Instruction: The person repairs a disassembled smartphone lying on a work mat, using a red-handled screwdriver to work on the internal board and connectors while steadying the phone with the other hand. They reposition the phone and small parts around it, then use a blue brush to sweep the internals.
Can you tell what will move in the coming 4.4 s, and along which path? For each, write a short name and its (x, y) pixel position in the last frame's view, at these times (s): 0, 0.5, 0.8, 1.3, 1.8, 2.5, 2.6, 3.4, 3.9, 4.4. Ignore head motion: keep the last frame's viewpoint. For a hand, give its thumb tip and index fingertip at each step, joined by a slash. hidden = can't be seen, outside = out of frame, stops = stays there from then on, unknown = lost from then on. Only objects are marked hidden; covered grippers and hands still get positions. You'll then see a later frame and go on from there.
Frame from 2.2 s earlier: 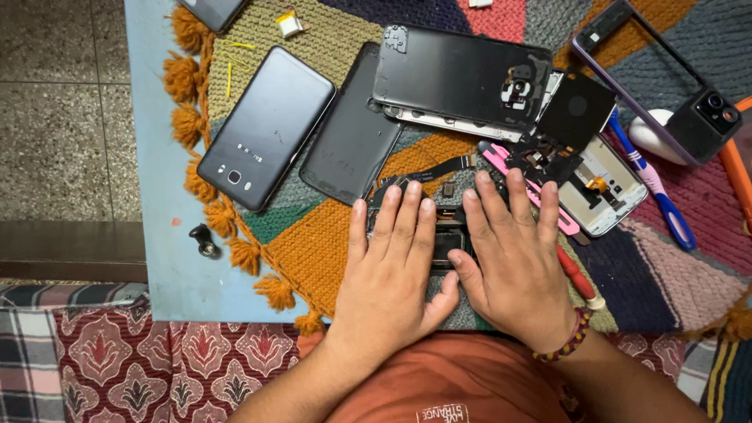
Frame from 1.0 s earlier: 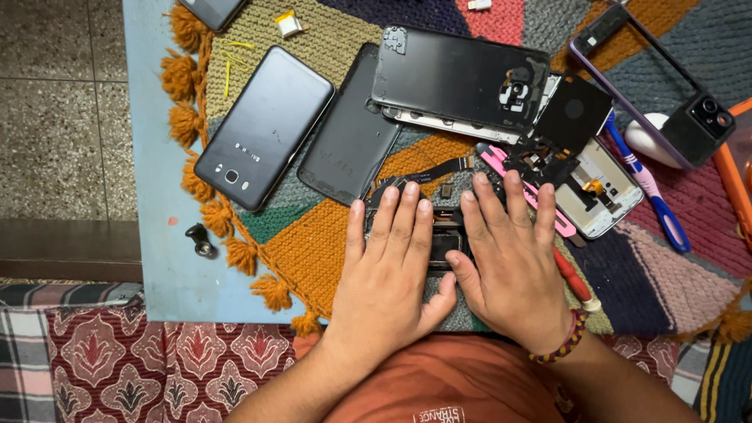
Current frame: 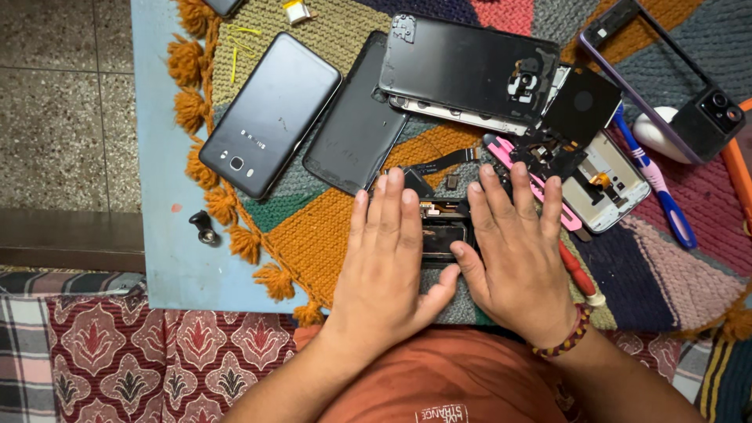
red-handled screwdriver: (576, 271) (576, 271) (576, 271) hidden hidden (585, 257) (592, 256) (616, 335) (568, 277) (536, 292)
small oblong black phone part: hidden hidden hidden (484, 181) (443, 159) stops
left hand: (451, 269)/(407, 189) (429, 267)/(372, 191) (426, 275)/(376, 192) (431, 278)/(388, 197) (420, 288)/(405, 209) (426, 290)/(403, 200) (426, 289)/(404, 199) (430, 286)/(411, 198) (433, 282)/(418, 205) (431, 281)/(421, 211)
right hand: (455, 245)/(475, 187) (469, 236)/(475, 194) (480, 238)/(479, 220) (490, 193)/(493, 166) (540, 228)/(552, 195) (579, 269)/(587, 235) (585, 268)/(593, 237) (623, 321)/(614, 328) (561, 297)/(542, 274) (528, 300)/(512, 280)

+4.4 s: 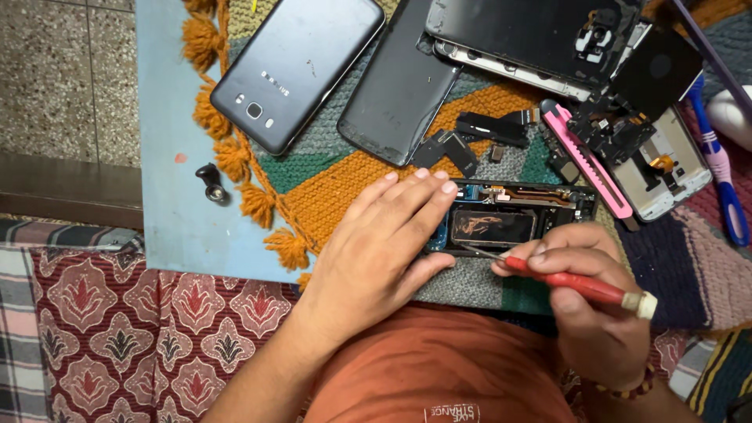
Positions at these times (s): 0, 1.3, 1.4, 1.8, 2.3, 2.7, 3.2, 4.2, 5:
red-handled screwdriver: (570, 282) (533, 239) (516, 231) (499, 230) (513, 209) (518, 199) (523, 185) (514, 269) (426, 245)
left hand: (451, 262)/(451, 186) (448, 264)/(440, 179) (447, 264)/(439, 180) (447, 263)/(442, 181) (450, 264)/(445, 179) (451, 263)/(445, 177) (451, 264)/(445, 178) (451, 262)/(447, 174) (439, 264)/(431, 162)
right hand: (556, 290)/(540, 267) (513, 238)/(511, 207) (506, 233)/(496, 197) (497, 228)/(487, 198) (496, 214)/(499, 191) (488, 203)/(483, 191) (489, 195)/(482, 199) (481, 272)/(482, 253) (441, 252)/(446, 235)

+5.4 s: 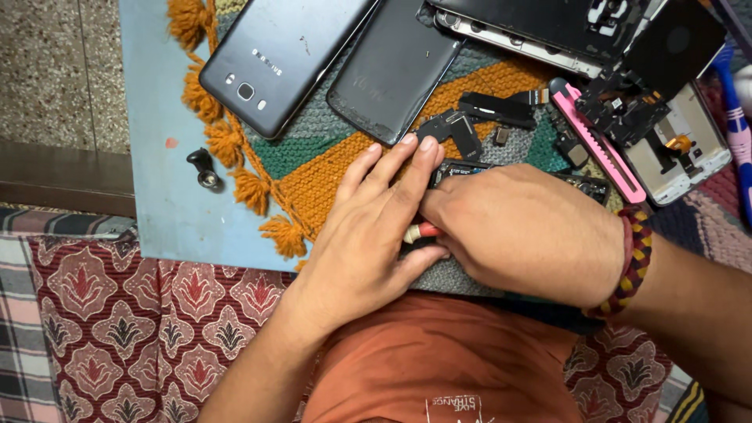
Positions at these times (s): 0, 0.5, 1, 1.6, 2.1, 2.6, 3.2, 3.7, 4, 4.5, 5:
red-handled screwdriver: (424, 230) (440, 217) (449, 249) (431, 238) (424, 236) (423, 236) (680, 271) (623, 250) (641, 238) (617, 334) (550, 307)
right hand: (440, 235)/(446, 226) (446, 233)/(442, 206) (458, 255)/(446, 235) (442, 244)/(455, 235) (446, 242)/(438, 227) (444, 244)/(433, 223) (723, 252)/(668, 245) (604, 265)/(626, 228) (617, 250)/(641, 216) (669, 350)/(629, 324) (508, 276)/(526, 271)

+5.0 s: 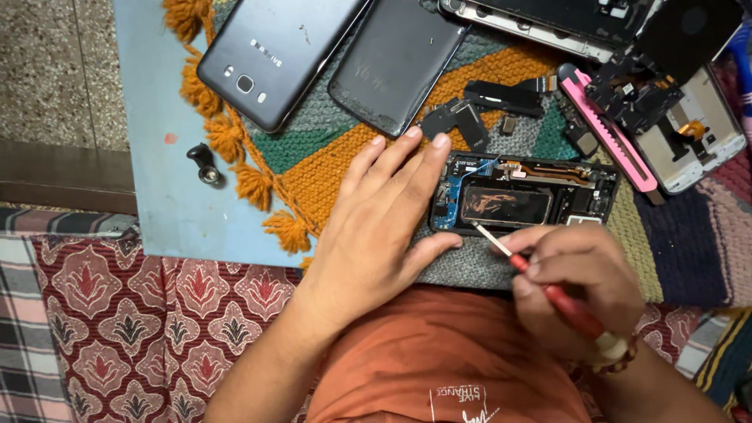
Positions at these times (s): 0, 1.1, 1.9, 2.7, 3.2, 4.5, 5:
red-handled screwdriver: (558, 298) (557, 269) (551, 269) (569, 265) (523, 199) (538, 195) (512, 188)
left hand: (457, 244)/(439, 139) (463, 236)/(462, 186) (462, 228)/(450, 227) (428, 239)/(439, 188) (449, 242)/(442, 214) (447, 247)/(443, 156) (448, 250)/(444, 154)
right hand: (514, 268)/(533, 262) (514, 245)/(531, 230) (508, 242)/(523, 229) (531, 248)/(549, 235) (500, 198)/(499, 163) (519, 203)/(513, 151) (505, 197)/(494, 154)

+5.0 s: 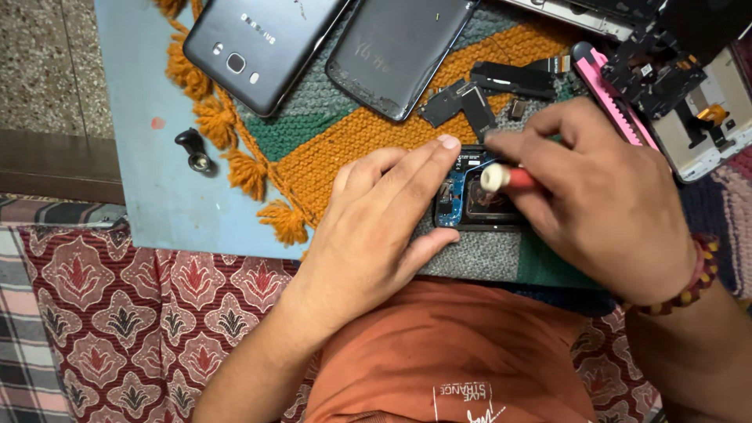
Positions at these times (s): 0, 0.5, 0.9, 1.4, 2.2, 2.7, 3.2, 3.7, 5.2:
red-handled screwdriver: (517, 177) (508, 185) (510, 186) (512, 211) (520, 227) (578, 214) (571, 217) (573, 215) (573, 209)
left hand: (451, 241)/(448, 141) (450, 240)/(449, 143) (452, 240)/(451, 142) (453, 237)/(454, 141) (447, 242)/(451, 153) (450, 240)/(451, 172) (439, 242)/(438, 205) (451, 242)/(438, 211) (436, 235)/(439, 208)
right hand: (510, 186)/(499, 141) (504, 185)/(494, 142) (504, 188)/(495, 147) (494, 213)/(503, 191) (485, 232)/(481, 218) (535, 232)/(553, 189) (540, 228)/(559, 195) (541, 222)/(557, 192) (544, 213)/(556, 184)

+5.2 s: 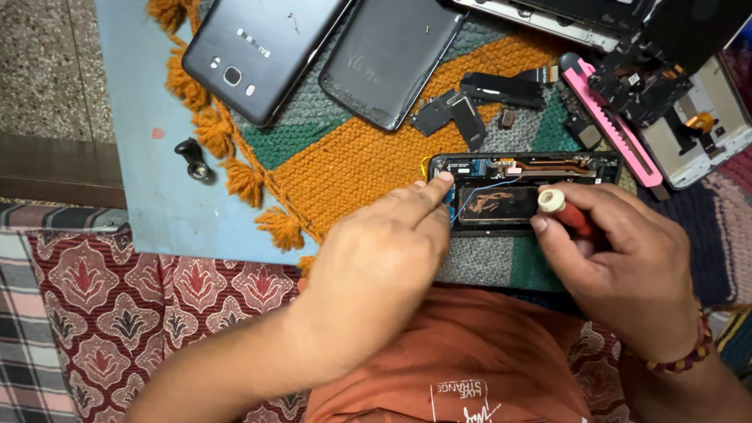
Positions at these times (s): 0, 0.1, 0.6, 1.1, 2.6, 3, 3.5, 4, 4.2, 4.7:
red-handled screwdriver: (569, 214) (570, 214) (569, 213) (569, 214) (558, 220) (531, 236) (573, 201) (556, 221) (550, 234) (531, 236)
left hand: (432, 240)/(435, 214) (437, 239)/(437, 214) (451, 242)/(438, 217) (452, 242)/(438, 216) (445, 254)/(450, 162) (452, 244)/(442, 123) (454, 248)/(444, 118) (451, 251)/(444, 129) (454, 248)/(451, 122) (448, 251)/(446, 133)
right hand: (540, 218)/(551, 189) (541, 219)/(554, 190) (540, 216)/(555, 187) (541, 217)/(556, 185) (535, 228)/(547, 197) (516, 248)/(515, 218) (513, 226)/(506, 202) (521, 241)/(470, 200) (518, 256)/(471, 202) (517, 260)/(472, 200)

